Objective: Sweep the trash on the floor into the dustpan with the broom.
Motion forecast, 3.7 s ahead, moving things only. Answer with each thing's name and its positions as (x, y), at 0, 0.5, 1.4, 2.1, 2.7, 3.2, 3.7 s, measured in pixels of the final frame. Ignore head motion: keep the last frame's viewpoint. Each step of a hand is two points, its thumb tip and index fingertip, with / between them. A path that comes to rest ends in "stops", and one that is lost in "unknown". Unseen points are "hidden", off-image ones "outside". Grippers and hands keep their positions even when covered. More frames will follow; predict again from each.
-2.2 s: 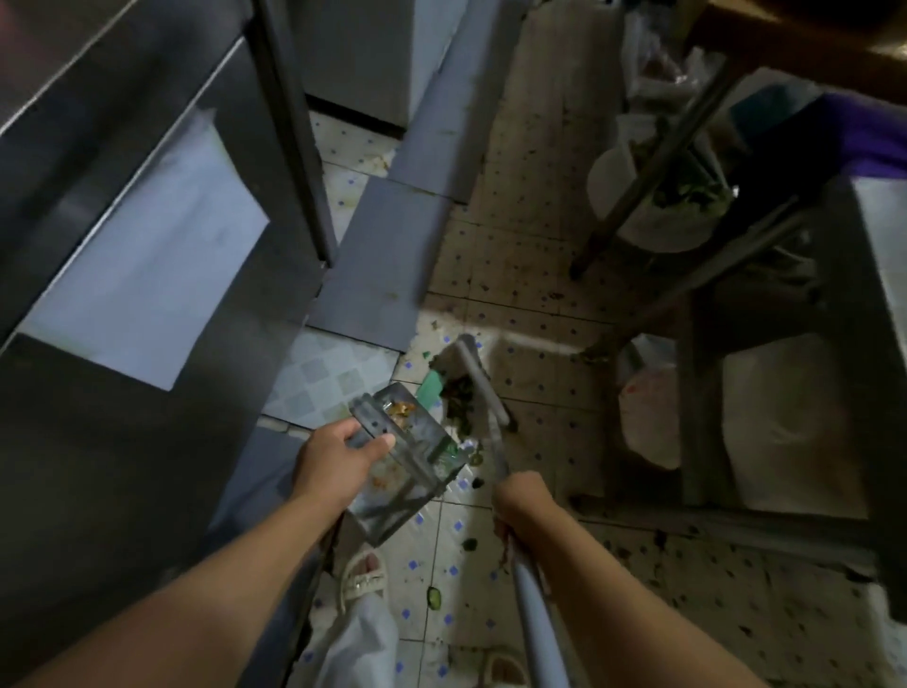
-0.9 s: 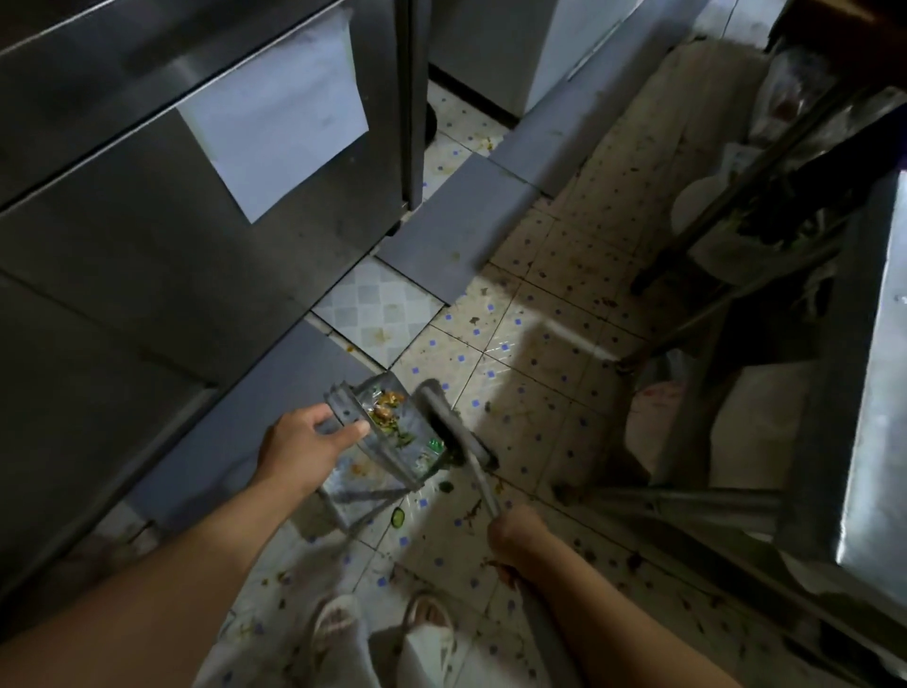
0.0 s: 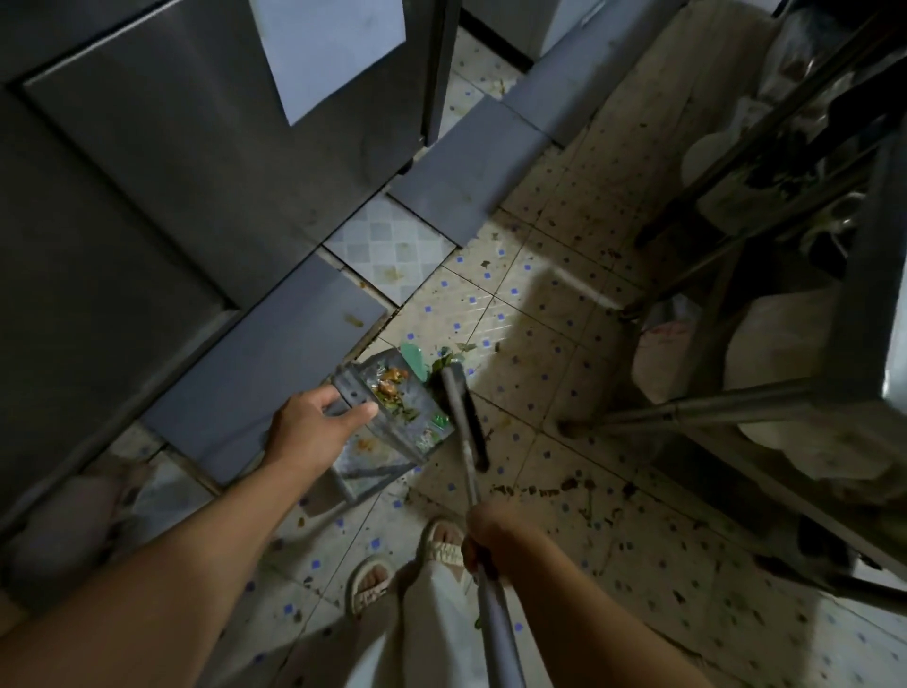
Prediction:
gray long-handled dustpan: (390, 426) (378, 408) (447, 457) outside outside outside outside
gray broom: (472, 479) (489, 382) (517, 429) (548, 651) (508, 490) (549, 630) (599, 620)
left hand: (376, 400)/(354, 404) (355, 375)/(320, 368) (417, 450)/(407, 449) outside outside outside outside
right hand: (472, 526)/(471, 528) (491, 421)/(485, 433) (532, 460)/(531, 457) outside/(575, 683) (527, 509)/(536, 513) (587, 655)/(604, 679) (618, 626)/(633, 653)

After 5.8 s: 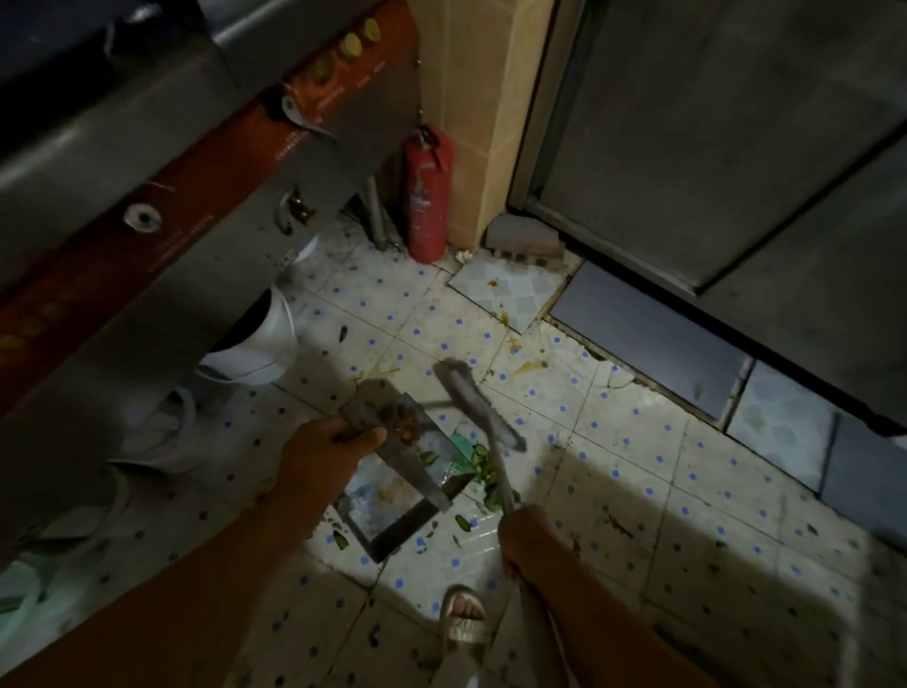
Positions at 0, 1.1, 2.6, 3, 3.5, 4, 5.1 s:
gray long-handled dustpan: (400, 472) (354, 393) (297, 437) (239, 551) (231, 614) (294, 554) (368, 598)
gray broom: (505, 487) (438, 386) (379, 384) (375, 519) (382, 538) (398, 476) (541, 571)
left hand: (380, 429)/(367, 454) (324, 376)/(321, 388) (250, 417)/(248, 441) (206, 515)/(186, 558) (196, 566)/(170, 609) (263, 533)/(251, 558) (330, 570)/(310, 609)
right hand: (508, 519)/(506, 524) (439, 416)/(446, 414) (392, 406)/(400, 405) (394, 565)/(402, 559) (396, 577)/(406, 569) (409, 509)/(418, 504) (552, 601)/(549, 615)

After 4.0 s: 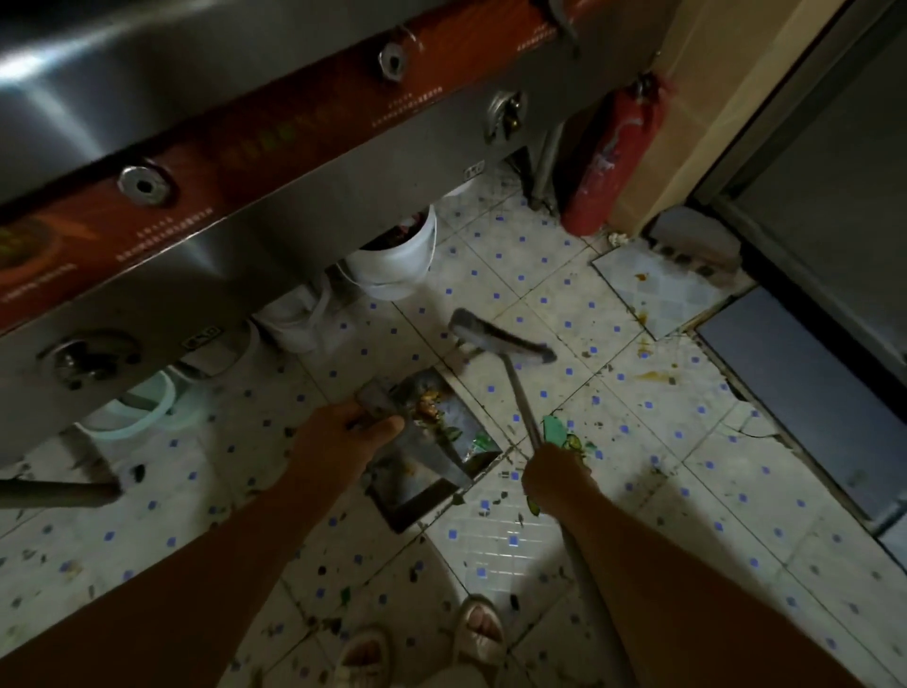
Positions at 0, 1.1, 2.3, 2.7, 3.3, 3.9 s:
gray long-handled dustpan: (428, 450) (500, 524) (324, 536) (326, 533) (332, 526) (359, 516)
gray broom: (529, 421) (689, 585) (469, 588) (480, 605) (413, 565) (471, 497)
flat mint-green packet: (554, 430) (554, 430) (554, 430) (464, 426) (430, 405) (423, 404)
pile of green vegetable scraps: (575, 451) (575, 451) (488, 486) (464, 489) (424, 467) (422, 457)
left hand: (407, 415)/(386, 436) (465, 479)/(444, 507) (321, 492)/(303, 508) (323, 497)/(304, 506) (333, 498)/(320, 497) (364, 483)/(350, 498)
right hand: (534, 458)/(540, 458) (687, 624)/(694, 637) (450, 623)/(435, 644) (484, 654)/(464, 687) (410, 599)/(384, 624) (466, 535)/(454, 548)

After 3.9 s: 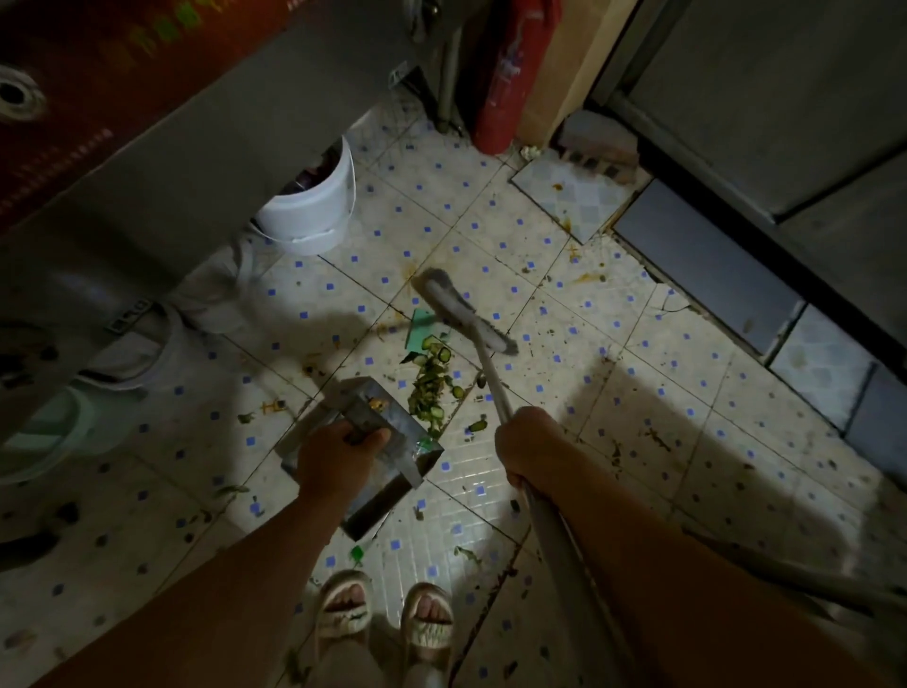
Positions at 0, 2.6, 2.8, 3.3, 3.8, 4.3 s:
gray long-handled dustpan: (385, 457) (374, 509) (370, 519) (359, 520) (350, 537) (330, 577)
gray broom: (500, 400) (481, 528) (456, 577) (488, 502) (454, 569) (458, 659)
flat mint-green packet: (419, 331) (359, 456) (355, 461) (343, 471) (344, 514) (299, 531)
pile of green vegetable scraps: (432, 383) (394, 462) (388, 462) (376, 461) (368, 495) (351, 507)
left hand: (381, 423)/(369, 443) (354, 466)/(342, 490) (354, 463)/(343, 488) (340, 487)/(328, 493) (349, 484)/(336, 489) (320, 554)/(300, 579)
right hand: (506, 436)/(498, 449) (491, 584)/(495, 606) (468, 617)/(467, 653) (502, 525)/(496, 545) (481, 606)/(467, 645) outside

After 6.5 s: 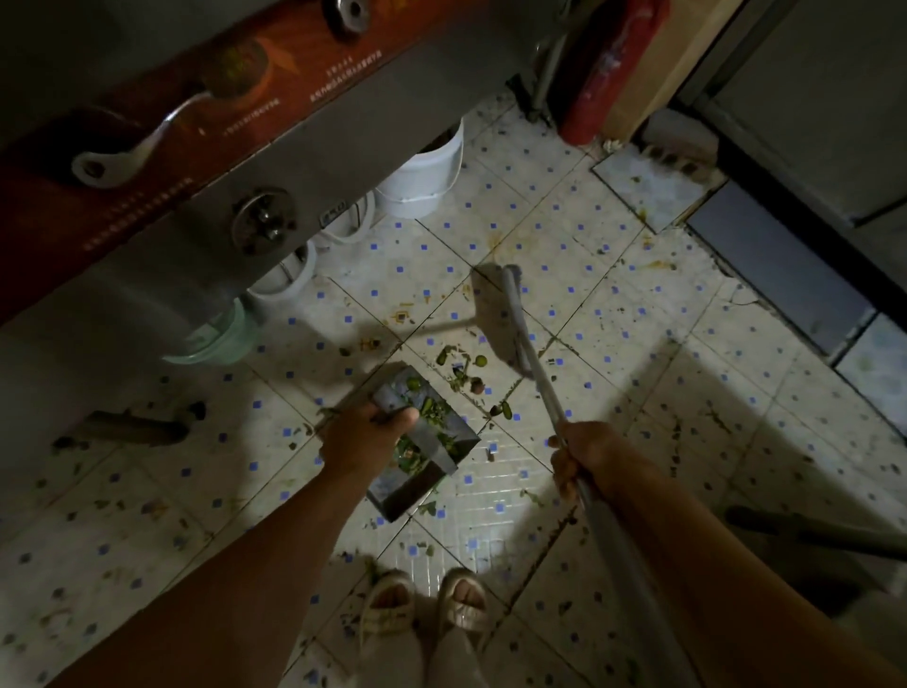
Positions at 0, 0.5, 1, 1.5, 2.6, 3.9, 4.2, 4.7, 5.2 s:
gray long-handled dustpan: (417, 443) (451, 438) (453, 437) (442, 450) (447, 454) (452, 538) (434, 545) (567, 521) (681, 473)
gray broom: (553, 404) (522, 438) (552, 399) (545, 472) (569, 467) (551, 557) (566, 603) (784, 612) (854, 523)
flat mint-green packet: hidden hidden hidden hidden (423, 435) (438, 505) (419, 508) (559, 485) (677, 444)
pile of green vegetable scraps: (418, 437) (454, 433) (451, 435) (446, 450) (445, 450) (478, 525) (460, 534) (590, 519) (705, 478)
left hand: (410, 403)/(394, 421) (464, 373)/(447, 397) (455, 385)/(427, 403) (457, 388)/(428, 404) (432, 386)/(409, 415) (410, 504)/(397, 537) (406, 515)/(388, 515) (546, 485)/(525, 482) (655, 441)/(644, 446)
right hand: (556, 422)/(544, 445) (531, 463)/(513, 482) (559, 425)/(542, 441) (566, 490)/(538, 516) (586, 476)/(562, 503) (555, 594)/(552, 626) (562, 642)/outside (772, 654)/(801, 681) (849, 545)/(834, 548)

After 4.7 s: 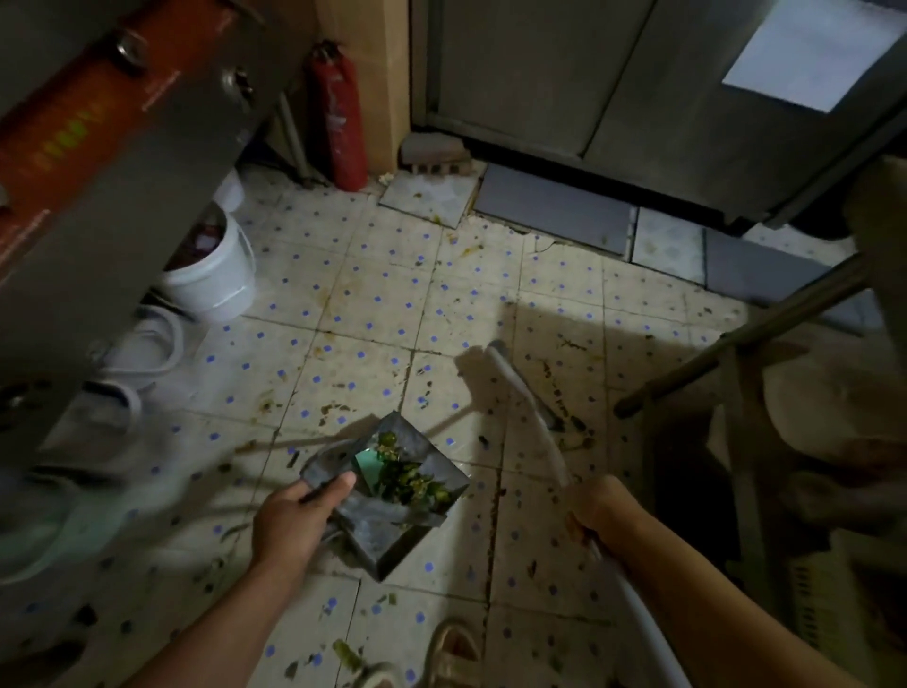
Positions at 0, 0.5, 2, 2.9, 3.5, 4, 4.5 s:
gray long-handled dustpan: (388, 492) (475, 404) (467, 525) (415, 535) (437, 515) (409, 517) (397, 514)
gray broom: (557, 460) (622, 368) (601, 516) (518, 586) (612, 534) (494, 576) (585, 552)
flat mint-green packet: (368, 468) (462, 384) (455, 495) (402, 495) (430, 485) (399, 475) (393, 476)
pile of green vegetable scraps: (407, 479) (494, 397) (487, 518) (432, 525) (456, 511) (429, 508) (420, 505)
left hand: (352, 474)/(343, 482) (443, 392)/(438, 400) (437, 491)/(424, 508) (398, 494)/(383, 509) (418, 478)/(404, 494) (403, 467)/(382, 487) (391, 464)/(366, 484)
right hand: (570, 495)/(575, 500) (624, 386)/(624, 394) (598, 550)/(592, 547) (525, 625)/(525, 654) (592, 556)/(593, 556) (490, 638)/(486, 655) (579, 589)/(566, 610)

